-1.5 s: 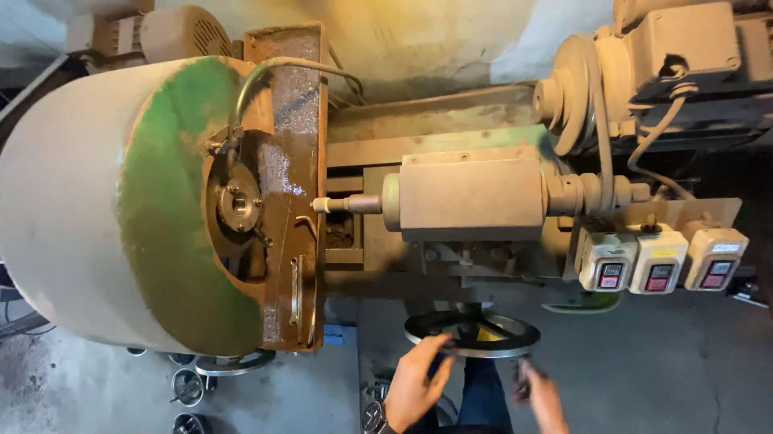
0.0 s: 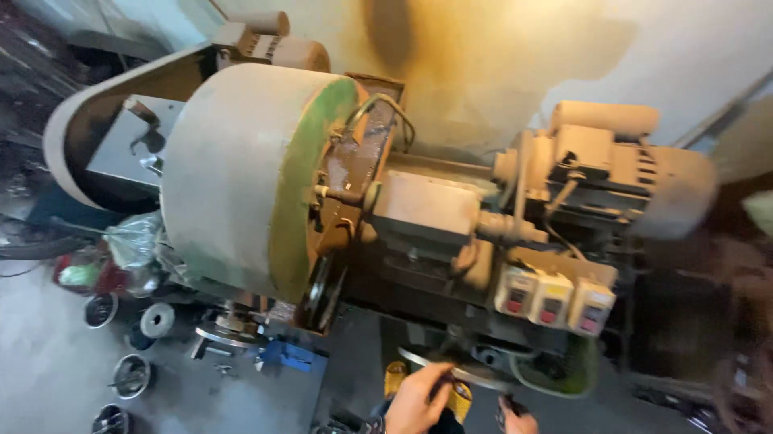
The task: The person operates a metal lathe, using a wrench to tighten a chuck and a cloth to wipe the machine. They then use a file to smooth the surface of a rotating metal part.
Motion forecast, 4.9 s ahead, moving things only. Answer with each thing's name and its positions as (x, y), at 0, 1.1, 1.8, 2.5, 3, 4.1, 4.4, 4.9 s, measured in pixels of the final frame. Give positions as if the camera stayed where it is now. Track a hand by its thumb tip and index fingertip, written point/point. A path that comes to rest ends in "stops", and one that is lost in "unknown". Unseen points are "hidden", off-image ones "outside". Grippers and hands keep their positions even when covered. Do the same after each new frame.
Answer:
black handwheel with crank handle: (459, 369) (486, 377) (486, 377) (459, 361) (460, 360) (462, 365) (462, 363) (470, 363)
left hand: (448, 386)/(449, 365) (512, 287)/(514, 262) (513, 291)/(514, 264) (470, 279)/(472, 237) (467, 280)/(469, 233) (470, 290)/(464, 236) (466, 290)/(462, 235) (463, 288)/(462, 235)

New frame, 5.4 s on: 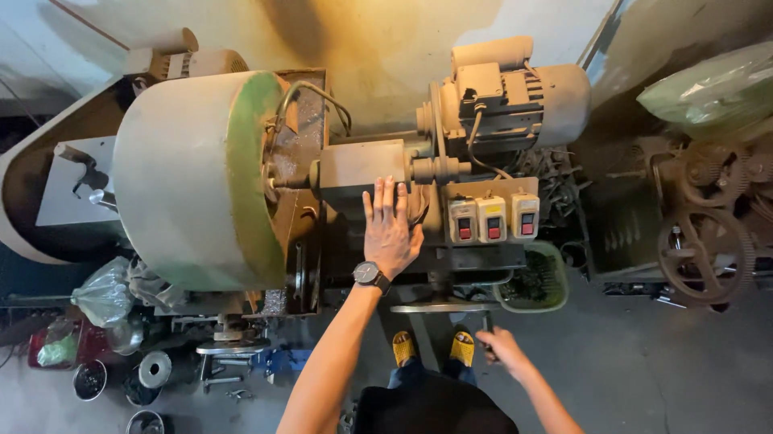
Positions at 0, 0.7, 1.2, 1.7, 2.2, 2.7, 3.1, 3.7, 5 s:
black handwheel with crank handle: (444, 307) (451, 306) (448, 307) (446, 309) (452, 306) (452, 306) (452, 306) (447, 294) (445, 334)
grinding spindle carriage with motor and switches: (362, 168) (364, 168) (361, 168) (368, 170) (371, 163) (371, 163) (371, 163) (360, 159) (411, 168)
left hand: (418, 228)/(398, 184) (418, 229)/(398, 183) (415, 224)/(400, 184) (425, 221)/(407, 182) (432, 227)/(415, 190) (475, 273)/(479, 231) (466, 266)/(468, 228) (431, 292)/(429, 265) (395, 335)/(393, 317)
right hand: (473, 336)/(478, 342) (415, 334)/(419, 343) (448, 340)/(450, 344) (477, 335)/(482, 336) (495, 317)/(492, 314) (500, 272)/(516, 235) (492, 271)/(500, 232) (517, 291)/(527, 279) (460, 353)/(468, 343)

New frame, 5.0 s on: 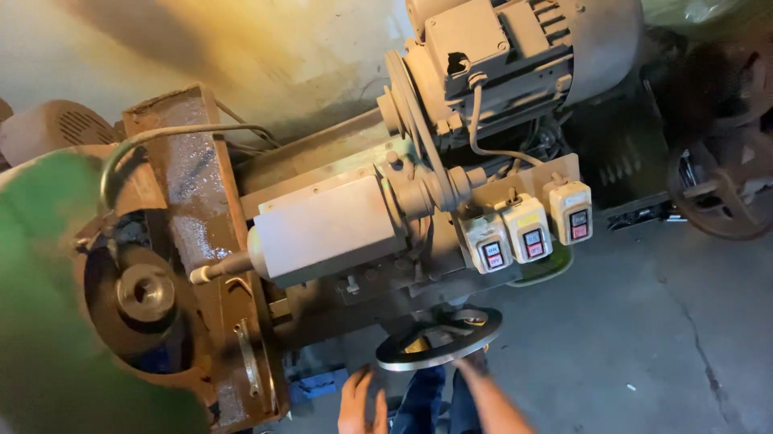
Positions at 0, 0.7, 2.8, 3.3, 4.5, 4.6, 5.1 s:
black handwheel with crank handle: (438, 339) (420, 335) hidden (410, 340) stops
grey and green hinged chuck guard: (73, 301) (73, 301) outside (14, 131) stops
round steel chuck: (139, 295) (139, 295) (139, 295) (139, 295) (82, 311) (83, 309) (87, 314)
short steel cylindrical plug gauge: hidden hidden hidden outside (203, 311) (199, 306) (167, 299)
left hand: (380, 388)/(372, 369) (355, 410)/(341, 390) outside outside outside outside (4, 322)/outside
right hand: (459, 357)/(466, 340) (480, 355)/(488, 340) (245, 354)/(241, 344) (186, 411)/(184, 403) (188, 326)/(191, 306) (185, 317)/(188, 298) (152, 304)/(157, 284)

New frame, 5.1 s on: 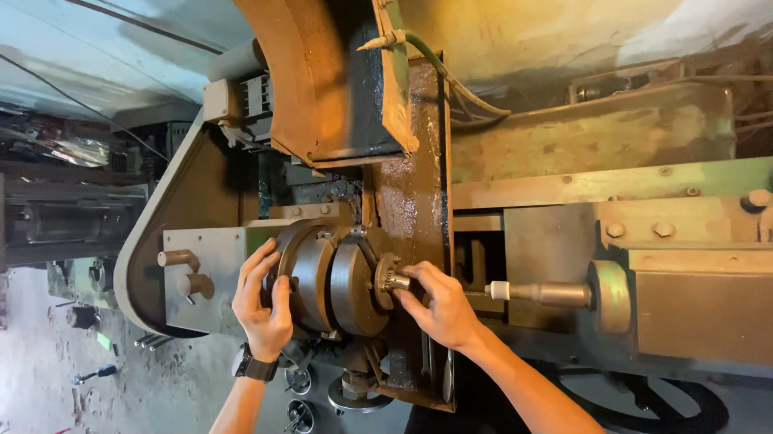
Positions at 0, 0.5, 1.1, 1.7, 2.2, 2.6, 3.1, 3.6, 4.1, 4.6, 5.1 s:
round steel chuck: (335, 281) (335, 282) (335, 283) (334, 280) (332, 280) (329, 279) (333, 279) (330, 282) (297, 298) (278, 312) (284, 308)
metal spoon: (448, 374) (448, 374) (448, 374) (448, 374) (448, 374) (448, 374) (448, 374) (448, 374) (448, 374) (448, 374) (436, 357)
left hand: (280, 277)/(275, 255) (281, 279)/(277, 257) (282, 283)/(275, 259) (282, 290)/(265, 258) (282, 292)/(266, 259) (283, 289)/(265, 257) (282, 288)/(265, 255) (280, 286)/(262, 258) (272, 290)/(247, 269) (271, 294)/(244, 270) (286, 306)/(250, 295)
right hand: (399, 292)/(404, 270) (396, 294)/(400, 270) (397, 291)/(397, 268) (400, 208)/(368, 224) (390, 212)/(361, 231) (394, 208)/(361, 228) (399, 210)/(364, 229) (394, 207)/(368, 226) (431, 335)/(445, 316) (426, 399)/(454, 380) (444, 356)/(451, 347)

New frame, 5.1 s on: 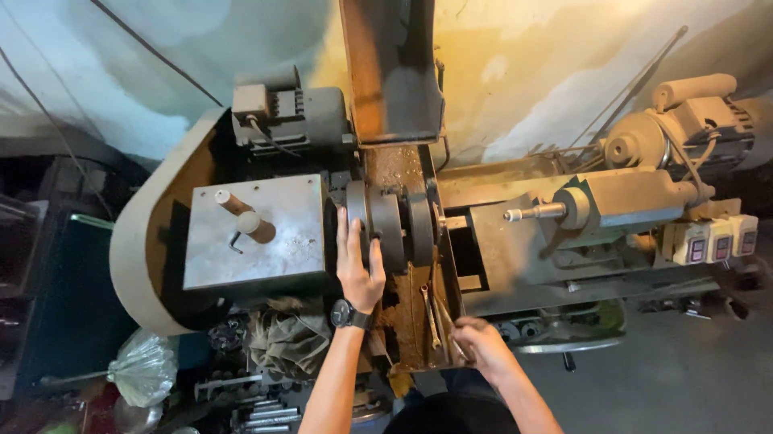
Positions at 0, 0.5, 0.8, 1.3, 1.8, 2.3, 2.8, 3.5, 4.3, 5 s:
short steel cylindrical plug gauge: (454, 223) hidden hidden hidden hidden hidden hidden hidden (438, 259) (352, 300)
metal spoon: (452, 332) (443, 360) (423, 309) (412, 312) (409, 306) (417, 315) (455, 325) (439, 331) stops
small steel gear: hidden hidden hidden hidden hidden hidden hidden hidden (468, 270) (439, 322)
left hand: (372, 242)/(355, 219) (425, 214)/(431, 190) (438, 230)/(434, 213) (439, 231)/(430, 215) (440, 232)/(425, 213) (451, 230)/(436, 217) (461, 218)/(446, 210) (460, 188)/(448, 186) (442, 264)/(436, 244) (355, 309)/(347, 289)
right hand: (458, 329)/(460, 324) (455, 377)/(428, 374) (430, 323)/(411, 316) (417, 316)/(406, 312) (415, 315)/(405, 311) (432, 326)/(415, 325) (453, 340)/(456, 322) (451, 249)/(444, 230) (477, 275)/(475, 255) (441, 314)/(429, 299)

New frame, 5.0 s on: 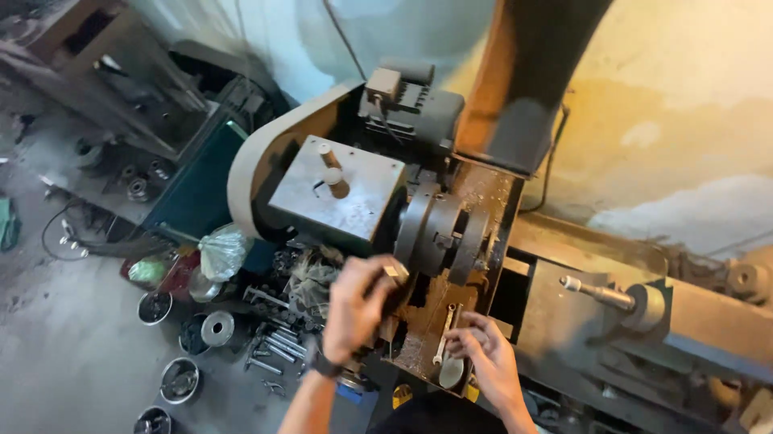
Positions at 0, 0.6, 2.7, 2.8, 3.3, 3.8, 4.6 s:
short steel cylindrical plug gauge: (394, 274) (354, 196) (354, 196) (354, 196) (354, 196) (354, 196) hidden
small steel gear: (459, 341) (453, 363) hidden hidden hidden hidden hidden
dirty grey rag: (314, 285) (314, 285) (306, 367) (314, 365) (331, 271) (337, 259) hidden
left hand: (391, 281)/(393, 260) (331, 257)/(312, 240) (320, 361)/(316, 342) (307, 358)/(300, 344) (317, 270)/(301, 252) (351, 285)/(343, 266) outside
right hand: (465, 334)/(461, 317) (455, 357)/(449, 348) (293, 386)/(302, 327) (314, 383)/(320, 335) (342, 298)/(356, 265) (403, 299)/(410, 268) (716, 424)/outside

